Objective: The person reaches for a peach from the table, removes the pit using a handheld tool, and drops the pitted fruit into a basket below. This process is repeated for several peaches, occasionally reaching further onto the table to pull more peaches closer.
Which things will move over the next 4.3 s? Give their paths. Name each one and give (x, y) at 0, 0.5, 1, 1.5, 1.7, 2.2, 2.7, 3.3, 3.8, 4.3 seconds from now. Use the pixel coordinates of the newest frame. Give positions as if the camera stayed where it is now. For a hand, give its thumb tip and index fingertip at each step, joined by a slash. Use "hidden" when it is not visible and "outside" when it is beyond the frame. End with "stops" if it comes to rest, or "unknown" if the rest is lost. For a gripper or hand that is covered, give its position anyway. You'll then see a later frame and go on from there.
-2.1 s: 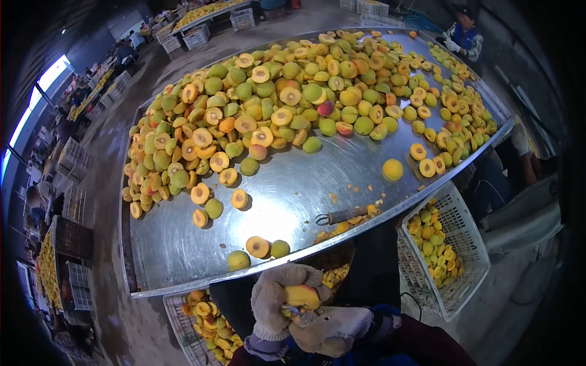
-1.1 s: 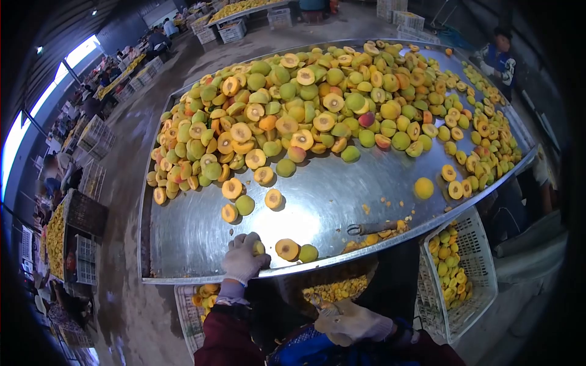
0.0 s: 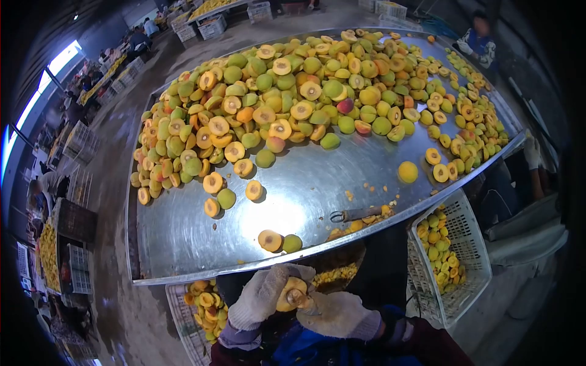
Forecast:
metal pitting tool: (301, 300) (304, 300) (311, 298) (321, 297) (326, 295) hidden hidden hidden hidden hidden
yellow-green peach half: (291, 294) (298, 292) (304, 290) (311, 278) (323, 275) (312, 286) (313, 282) (321, 271) (314, 277) (308, 303)
left hand: (278, 268)/(306, 272) (294, 270)/(307, 264) (305, 276)/(312, 258) (314, 279)/(304, 259) (322, 268)/(321, 254) (326, 278)/(324, 259) (328, 272)/(328, 259) (334, 265)/(325, 246) (331, 277)/(334, 259) (286, 290)/(311, 277)
right hand: (301, 319)/(302, 306) (303, 319)/(306, 307) (303, 317)/(308, 312) (320, 328)/(313, 324) (325, 317)/(320, 318) (313, 319)/(322, 330) (321, 311)/(323, 328) (332, 304)/(325, 314) (322, 318)/(338, 331) (315, 310)/(311, 322)

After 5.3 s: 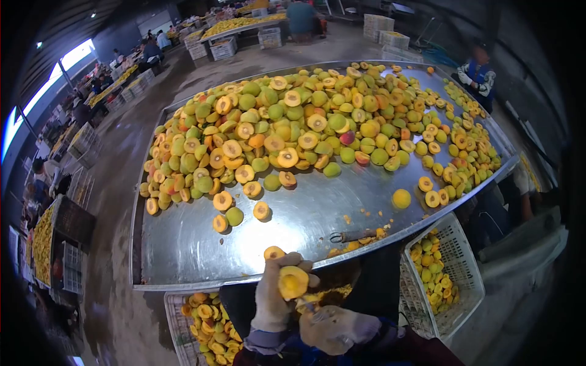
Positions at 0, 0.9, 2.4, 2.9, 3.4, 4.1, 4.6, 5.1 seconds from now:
metal pitting tool: (307, 308) (312, 296) (312, 307) (309, 303) (330, 279) (311, 298) (322, 294) (314, 300)
orange peach half: (274, 253) (276, 249) (298, 284) (308, 296) (308, 285) (301, 288) (313, 285) (305, 291)
left hand: (269, 262)/(296, 260) (282, 251)/(279, 246) (294, 273)/(300, 265) (287, 283)/(306, 276) (308, 285)/(303, 265) (282, 281)/(295, 265) (308, 291)/(304, 263) (276, 281)/(305, 266)
right hand: (321, 311)/(312, 317) (306, 314)/(316, 317) (313, 320)/(317, 312) (305, 324)/(311, 308) (318, 304)/(317, 301) (309, 319)/(305, 310) (316, 315)/(320, 321) (310, 319)/(311, 303)

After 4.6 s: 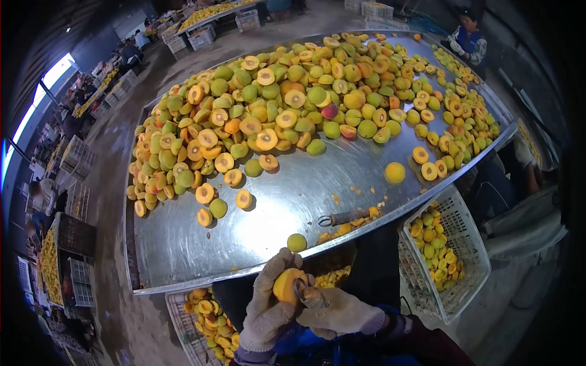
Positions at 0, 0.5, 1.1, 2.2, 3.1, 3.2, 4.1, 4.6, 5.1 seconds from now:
metal pitting tool: (305, 292) (298, 297) (297, 305) (300, 298) (312, 310) (313, 305) (308, 311) (303, 312) (310, 295)
orange peach half: (289, 285) (284, 289) (290, 300) (294, 288) (315, 297) (305, 291) (312, 299) (307, 301) (227, 291)
left hand: (281, 295)/(278, 260) (248, 283)/(285, 261) (273, 275)/(299, 272) (270, 289)/(277, 261) (303, 303)/(310, 276) (307, 293)/(315, 276) (302, 296)/(318, 279) (282, 286)/(309, 282) (211, 282)/(221, 273)
right hand: (298, 316)/(306, 321) (295, 319)/(296, 301) (295, 327)/(297, 310) (295, 322)/(296, 314) (322, 334)/(307, 330) (318, 337)/(310, 338) (313, 324)/(312, 336) (318, 328)/(306, 341) (314, 326)/(313, 323)

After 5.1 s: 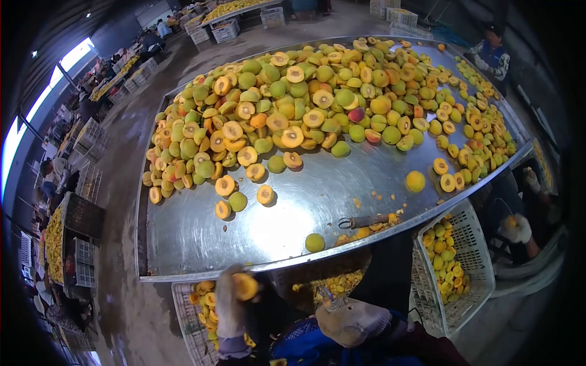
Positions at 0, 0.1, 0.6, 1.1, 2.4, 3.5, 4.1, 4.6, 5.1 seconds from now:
metal pitting tool: (327, 296) (326, 291) (336, 282) (331, 278) (331, 293) (352, 224) (355, 223) (351, 218) (353, 223)
orange peach half: (244, 286) (208, 288) hidden hidden hidden hidden hidden hidden hidden
green peach half: (314, 242) (314, 242) (314, 246) (313, 250) (231, 290) hidden hidden hidden hidden
bunch of peach halves: hidden hidden hidden hidden (284, 148) (289, 146) (227, 147) (247, 201) (271, 181)
left hand: (229, 276)/(239, 268) (220, 291)/(214, 287) (313, 231)/(315, 224) (301, 231)/(318, 231) (224, 278)/(231, 274) (296, 128)/(290, 125) (235, 124)/(222, 118) (251, 176)/(249, 171) (278, 160)/(270, 152)
right hand: (328, 327)/(327, 324) (329, 312)/(329, 316) (326, 305)/(333, 311) (319, 292)/(327, 283) (333, 313)/(340, 318) (355, 229)/(347, 235) (348, 236)/(346, 230) (339, 229)/(344, 228) (348, 237)/(345, 234)

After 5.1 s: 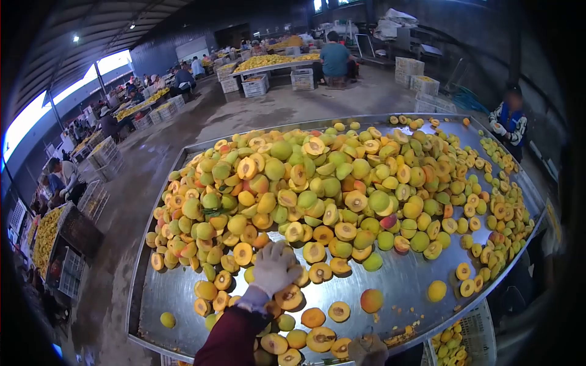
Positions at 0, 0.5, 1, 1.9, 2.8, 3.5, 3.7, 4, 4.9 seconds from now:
metal pitting tool: (367, 335) (366, 338) (366, 335) hidden hidden outside outside outside outside
bunch of peach halves: (288, 288) (346, 251) (306, 316) (276, 302) (271, 306) stops
pale yellow peach half: hidden hidden hidden hidden (192, 358) outside outside outside outside
left hand: (300, 269)/(292, 259) (366, 241)/(357, 227) (327, 294)/(329, 287) (258, 284)/(251, 270) (183, 353)/(191, 343) outside outside outside outside
right hand: (361, 349)/(357, 344) (373, 346)/(359, 341) (351, 346)/(354, 343) (357, 349)/(355, 338) (393, 331)/(390, 325) outside outside outside outside

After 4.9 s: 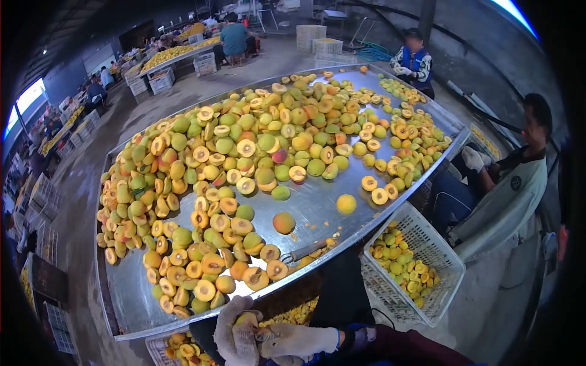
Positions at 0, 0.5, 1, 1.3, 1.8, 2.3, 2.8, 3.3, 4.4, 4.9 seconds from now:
metal pitting tool: (262, 335) (264, 337) (267, 339) (269, 341) (266, 321) (255, 323) (257, 327) (252, 324) (263, 332) (265, 337)
pale yellow peach half: (246, 321) (259, 326) (272, 330) (269, 328) hidden hidden hidden hidden hidden hidden
yellow peach half: (204, 290) (204, 290) (204, 290) (204, 290) (204, 290) (205, 288) (201, 289) (227, 310) (262, 318) (266, 323)
left hand: (237, 324)/(235, 300) (263, 316)/(260, 303) (261, 325)/(272, 316) (244, 318)/(265, 307) (186, 328)/(187, 326) (206, 293)/(197, 280) (204, 291)/(196, 279) (209, 304)/(218, 289) (248, 312)/(258, 301) (236, 311)/(262, 305)
right hand: (260, 347)/(266, 353) (269, 352)/(283, 361) (272, 347)/(269, 357) (275, 351)/(267, 363) (272, 339)/(273, 346) (258, 339)/(274, 347) (257, 341)/(266, 341) (249, 342)/(254, 333) (271, 349)/(270, 356) (277, 343)/(264, 348)

